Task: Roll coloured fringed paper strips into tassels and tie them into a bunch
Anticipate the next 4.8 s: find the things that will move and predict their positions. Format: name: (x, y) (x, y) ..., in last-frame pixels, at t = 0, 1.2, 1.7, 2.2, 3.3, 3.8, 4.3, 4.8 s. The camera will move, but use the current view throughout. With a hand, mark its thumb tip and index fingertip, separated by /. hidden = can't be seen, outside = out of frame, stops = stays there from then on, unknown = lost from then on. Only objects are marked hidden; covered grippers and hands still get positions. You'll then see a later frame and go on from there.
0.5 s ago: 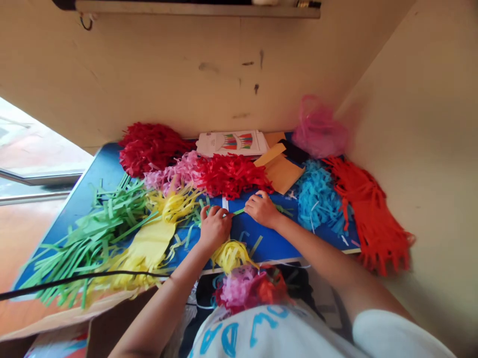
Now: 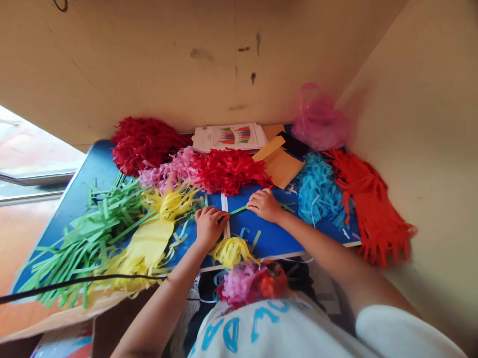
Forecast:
green fringed paper tassel: (238, 211) (239, 225) (251, 244) (234, 232) (243, 249) (242, 241) (242, 248) (250, 244)
left hand: (228, 216)/(229, 217) (230, 221)/(243, 221) (243, 227)/(248, 225) (220, 212)/(220, 209) (250, 227)/(250, 221) (251, 232)/(250, 226) (249, 232)/(253, 232) (253, 231)/(253, 233)
right hand: (247, 207)/(248, 209) (240, 219)/(241, 225) (245, 222)/(246, 219) (289, 192)/(285, 190) (254, 223)/(253, 224) (256, 226)/(256, 222) (257, 228)/(257, 226) (259, 230)/(258, 229)

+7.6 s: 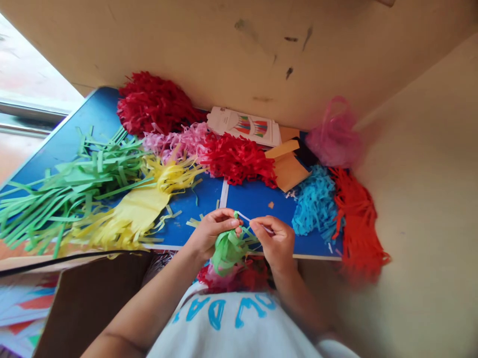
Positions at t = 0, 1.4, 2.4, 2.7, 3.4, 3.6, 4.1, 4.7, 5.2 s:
green fringed paper tassel: (228, 250) (236, 268) (255, 354) (241, 341) (210, 328) (190, 326) (211, 344) (243, 339) outside
bunch of multicoloured paper tassels: (233, 275) (233, 275) (228, 304) (221, 291) (216, 275) (212, 275) (231, 279) (252, 309) (259, 348)
white string: (246, 218) (266, 241) (269, 320) (336, 307) (312, 278) (303, 274) (305, 292) (311, 351) hidden
left hand: (240, 223)/(235, 217) (243, 245)/(249, 217) (260, 305)/(253, 302) (244, 295)/(235, 292) (233, 287)/(224, 281) (221, 278)/(213, 276) (242, 299)/(243, 278) outside/(199, 319) outside
right hand: (252, 222)/(250, 226) (285, 230)/(283, 234) (264, 324)/(262, 317) (420, 340)/(404, 322) (423, 325)/(414, 338) (403, 318)/(406, 338) (257, 293)/(251, 272) (324, 327)/(320, 306) (337, 339)/(331, 324)

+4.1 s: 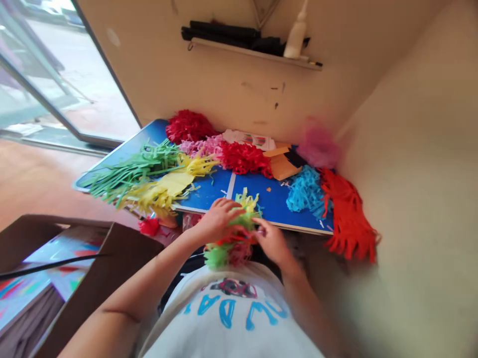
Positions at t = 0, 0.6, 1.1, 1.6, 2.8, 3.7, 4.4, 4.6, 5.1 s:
green fringed paper tassel: (217, 256) (239, 223) (265, 226) (254, 220) hidden hidden hidden hidden hidden
bunch of multicoloured paper tassels: (235, 237) (246, 237) (251, 255) (250, 239) (237, 246) (234, 240) (236, 242) (234, 242) (227, 243)
white string: (293, 239) (279, 221) hidden hidden (287, 220) (243, 222) (241, 222) (240, 222) (234, 222)
left hand: (241, 226)/(242, 217) (205, 220)/(214, 207) (196, 209)/(198, 206) (215, 231)/(217, 227) (251, 227)/(250, 224) (235, 223)/(240, 221) (237, 226)/(240, 224) (231, 226)/(240, 217) (226, 219)/(226, 220)
right hand: (253, 232)/(249, 221) (292, 221)/(292, 215) (300, 227)/(298, 223) (288, 229)/(283, 224) (325, 215)/(324, 217) (248, 223)/(245, 223) (244, 224)/(242, 227) stops

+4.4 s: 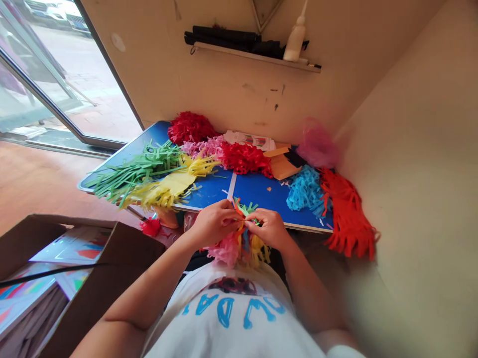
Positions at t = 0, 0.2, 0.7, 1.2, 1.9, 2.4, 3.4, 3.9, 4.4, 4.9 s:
bunch of multicoloured paper tassels: (238, 239) (236, 238) (229, 240) (229, 241) (209, 237) (195, 201) (271, 187) (242, 246) (189, 187) (158, 210)
white string: (243, 220) (242, 219) (237, 219) (239, 219) (219, 215) (212, 171) (225, 244) (237, 226) (249, 209) (282, 237)
left hand: (239, 223)/(242, 221) (234, 223)/(242, 214) (228, 216)/(229, 217) (219, 226)/(225, 247) (192, 221)/(189, 222) (195, 173)/(193, 182) (220, 201)/(225, 200) (264, 215)/(262, 210) (171, 148)/(172, 148) (188, 193)/(190, 191)
right hand: (246, 222)/(244, 224) (247, 220)/(245, 223) (245, 221)/(244, 223) (246, 217)/(244, 220) (231, 213)/(233, 216) (223, 174)/(230, 185) (282, 188)/(283, 192) (264, 206)/(262, 213) (261, 221)/(261, 228) (360, 237)/(364, 233)

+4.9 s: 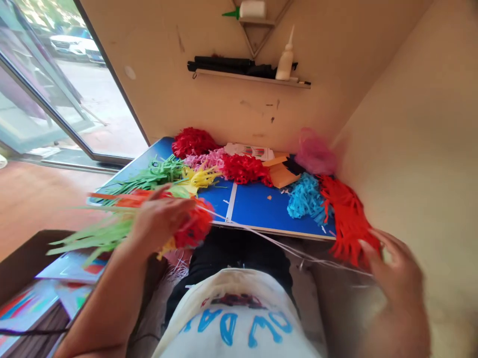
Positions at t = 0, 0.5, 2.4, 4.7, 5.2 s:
bunch of multicoloured paper tassels: (161, 221) (226, 242) (240, 233) (280, 271) (246, 238)
white string: (280, 244) (247, 220) hidden (237, 217) (243, 237)
left hand: (188, 204)/(190, 202) (236, 221)/(241, 221) (241, 238)/(242, 227) (239, 222)/(233, 209) (237, 224)/(239, 212)
right hand: (359, 242)/(363, 237) (255, 223)/(250, 217) (229, 236)/(233, 223) (240, 183)/(237, 180) (238, 229)/(233, 234)

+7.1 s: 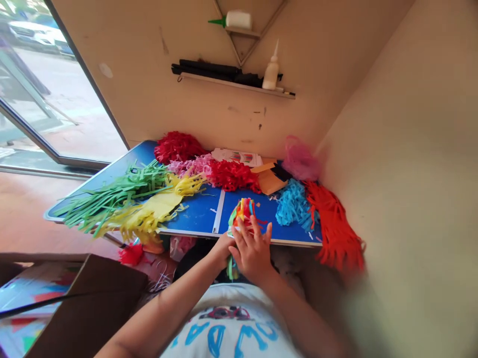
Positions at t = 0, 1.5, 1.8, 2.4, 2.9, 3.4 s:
bunch of multicoloured paper tassels: (241, 227) (248, 214) stops
flat white printed cardboard package: (237, 157) hidden hidden (198, 217) (235, 248) (233, 249)
left hand: (250, 233)/(253, 230) (217, 219)/(219, 216) (217, 220)/(218, 218) (192, 209)/(200, 207) (232, 230)/(235, 229) (230, 226)/(231, 225)

